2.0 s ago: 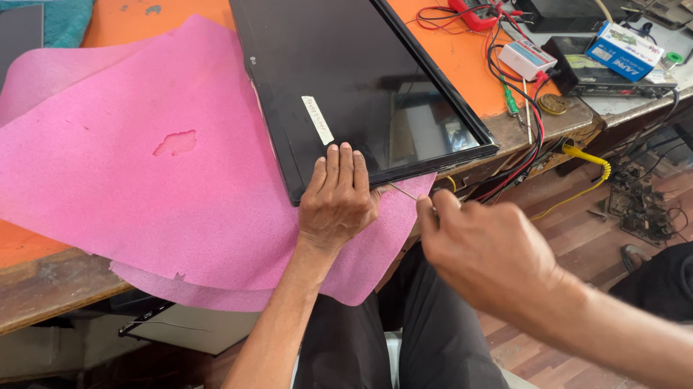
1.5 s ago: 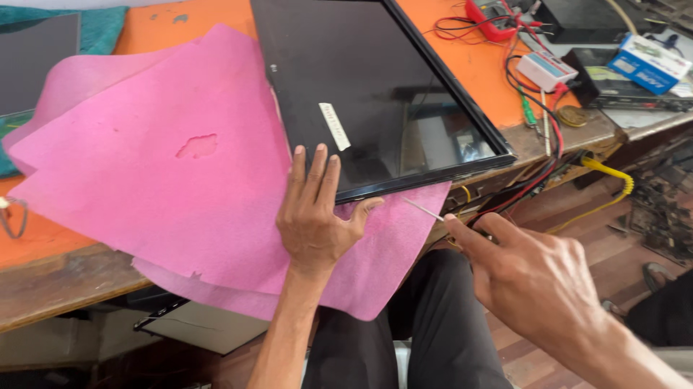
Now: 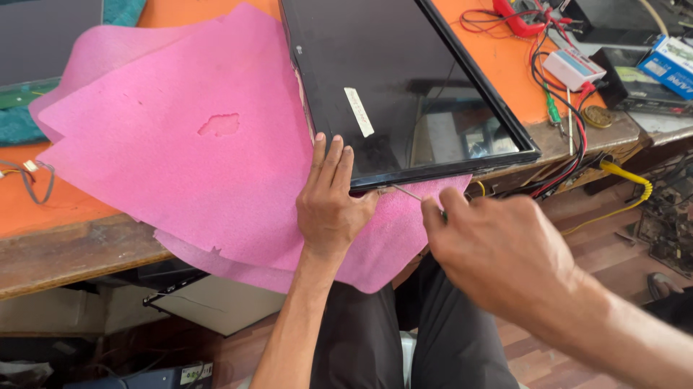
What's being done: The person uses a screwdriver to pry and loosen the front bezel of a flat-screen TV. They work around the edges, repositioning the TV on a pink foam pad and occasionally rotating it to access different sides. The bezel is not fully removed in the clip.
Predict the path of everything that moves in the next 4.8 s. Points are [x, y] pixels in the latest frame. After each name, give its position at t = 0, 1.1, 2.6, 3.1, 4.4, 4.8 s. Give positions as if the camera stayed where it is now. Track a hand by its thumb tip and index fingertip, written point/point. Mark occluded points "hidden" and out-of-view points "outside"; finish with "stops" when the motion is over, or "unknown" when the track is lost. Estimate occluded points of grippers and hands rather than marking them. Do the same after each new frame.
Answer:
black LG flat-screen TV: [395, 76] [380, 68] [395, 94] [395, 86] [370, 71] [389, 78]
green-handled screwdriver: [431, 205] [390, 180] [461, 210] [540, 144] [581, 206] [589, 222]
left hand: [385, 183]/[348, 150] [386, 193]/[315, 134] [313, 45]/[297, 70] [326, 88]/[284, 106] [482, 188]/[486, 138] [447, 188]/[468, 151]
right hand: [453, 244]/[447, 214] [436, 181]/[417, 173] [455, 214]/[447, 212] [532, 142]/[521, 141] [587, 233]/[574, 202] [609, 251]/[588, 220]

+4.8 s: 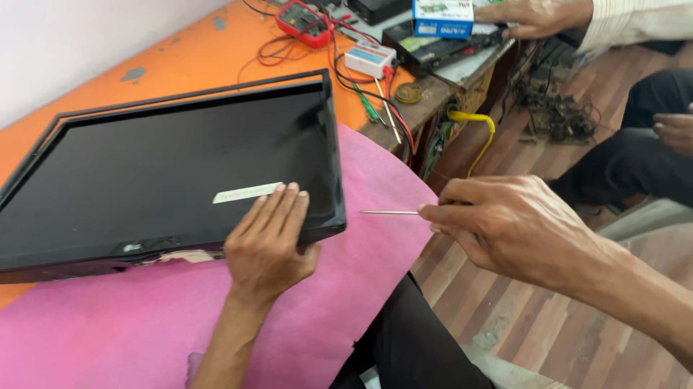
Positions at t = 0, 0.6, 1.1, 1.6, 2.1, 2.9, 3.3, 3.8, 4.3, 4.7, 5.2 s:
black LG flat-screen TV: [179, 173] [180, 168] [183, 167] [185, 172] [184, 172] [185, 166] [180, 163] [187, 163] [199, 171] [196, 162] [204, 160]
green-handled screwdriver: [424, 213] [398, 199] [386, 187] [362, 179] [357, 175] [400, 192] [407, 180] [398, 197] [404, 143] [371, 151] [376, 126]
left hand: [311, 231]/[304, 192] [324, 224]/[304, 188] [322, 223]/[304, 190] [322, 225]/[303, 192] [323, 225]/[307, 188] [323, 219]/[311, 184] [337, 220]/[314, 181] [331, 210]/[313, 171] [167, 179]/[145, 167] [3, 202]/[2, 230] [1, 270]/[14, 289]
right hand: [452, 232]/[423, 212] [431, 208]/[390, 195] [423, 194]/[381, 185] [396, 171]/[407, 150] [388, 161]/[377, 162] [439, 209]/[398, 188] [448, 192]/[405, 177] [434, 211]/[396, 194] [385, 157]/[397, 149] [348, 166]/[365, 160] [366, 136]/[372, 120]

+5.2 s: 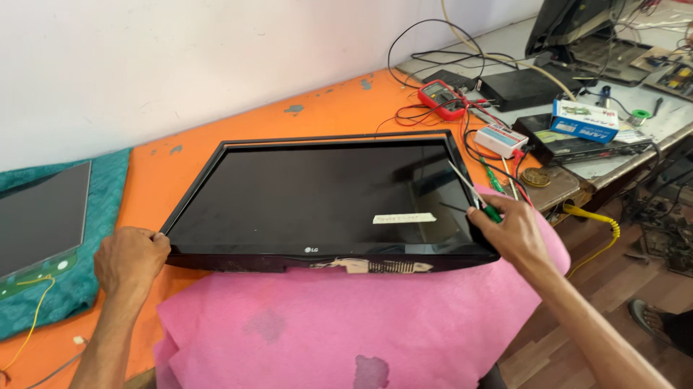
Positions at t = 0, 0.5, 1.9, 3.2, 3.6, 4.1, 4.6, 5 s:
black LG flat-screen TV: [336, 197] [334, 202] [324, 207] [327, 211] [324, 213] stops
green-handled screwdriver: [483, 205] [485, 196] [556, 241] [560, 277] [534, 239] [521, 227] [530, 258] [544, 287]
left hand: [157, 236]/[158, 253] [174, 230]/[151, 248] [471, 271]/[459, 225] [461, 257]/[459, 226] [465, 254]/[461, 225] [463, 252]/[462, 224] [462, 255]/[460, 224] [464, 259]/[458, 224]
right hand: [472, 212]/[478, 199] [477, 202]/[484, 187] [540, 244]/[523, 217] [599, 321]/[550, 264] [566, 241]/[553, 237] [539, 216]/[553, 219] [576, 290]/[569, 276] [577, 336]/[549, 278]

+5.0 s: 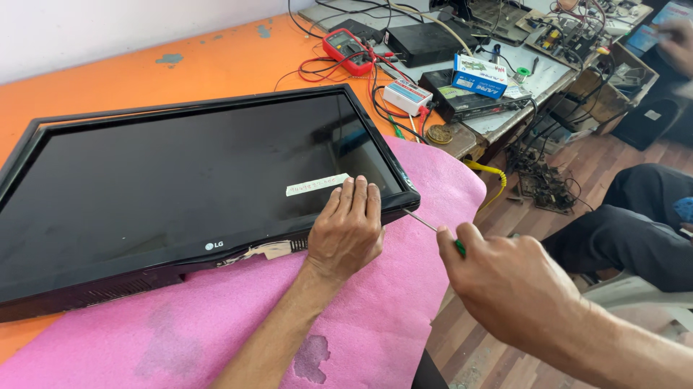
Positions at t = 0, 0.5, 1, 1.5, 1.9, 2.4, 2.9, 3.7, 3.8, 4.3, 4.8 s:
green-handled screwdriver: [446, 237] [458, 216] [438, 222] [411, 193] [417, 216] [422, 240] [416, 226] [384, 196] [383, 198] [387, 199] [417, 228]
left hand: [375, 219]/[368, 184] [377, 231]/[357, 181] [377, 231]/[355, 182] [380, 229]/[357, 184] [378, 225]/[356, 183] [363, 240]/[320, 182] [364, 241]/[319, 185] [370, 239]/[326, 186] stops
right hand: [473, 277]/[450, 228] [467, 235]/[455, 215] [465, 244]/[440, 225] [434, 190]/[430, 191] [453, 236]/[443, 227] [442, 280]/[426, 234] [427, 243]/[414, 225] [407, 181]/[397, 189] [416, 187]/[409, 192] [412, 192]/[400, 191] [441, 253]/[434, 229]

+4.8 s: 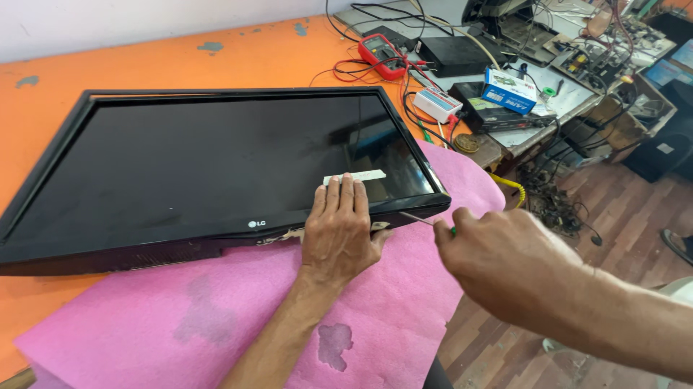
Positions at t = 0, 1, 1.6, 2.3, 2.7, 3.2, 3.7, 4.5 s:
green-handled screwdriver: [440, 227] [442, 213] [429, 198] [439, 221] [418, 194] [416, 211] [426, 219] [435, 215]
left hand: [390, 234]/[355, 179] [392, 233]/[357, 178] [393, 233]/[357, 181] [388, 234]/[353, 179] [386, 233]/[351, 179] [384, 234]/[349, 180] [400, 222]/[345, 182] [360, 239]/[327, 184]
right hand: [462, 252]/[457, 229] [489, 238]/[470, 221] [469, 193]/[470, 193] [469, 252]/[441, 218] [437, 183]/[441, 185] [462, 228]/[466, 219] [463, 240]/[453, 230] [443, 228]/[438, 219]

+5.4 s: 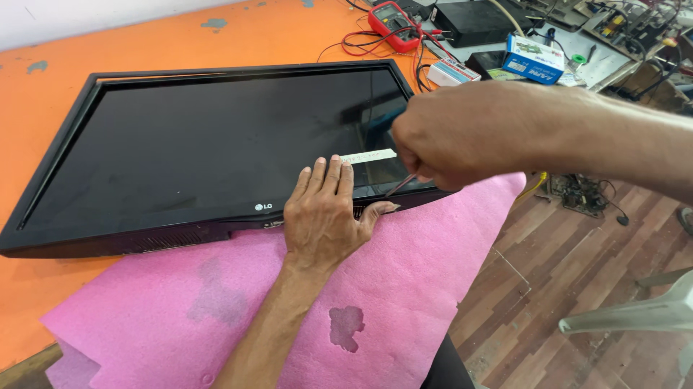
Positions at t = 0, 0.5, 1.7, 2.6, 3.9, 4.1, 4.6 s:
green-handled screwdriver: [413, 176] [408, 191] [420, 173] [406, 187] [371, 181] [394, 187] [405, 191]
left hand: [395, 207]/[341, 162] [398, 206]/[343, 161] [398, 204]/[342, 160] [397, 204]/[338, 161] [368, 184]/[328, 165] [373, 189]/[327, 163] [364, 207]/[310, 166]
right hand: [432, 171]/[423, 169] [449, 187]/[453, 180] [435, 181]/[420, 173] [426, 192]/[414, 184] [381, 174]/[378, 168] [400, 194]/[388, 188] [416, 199]/[407, 194]

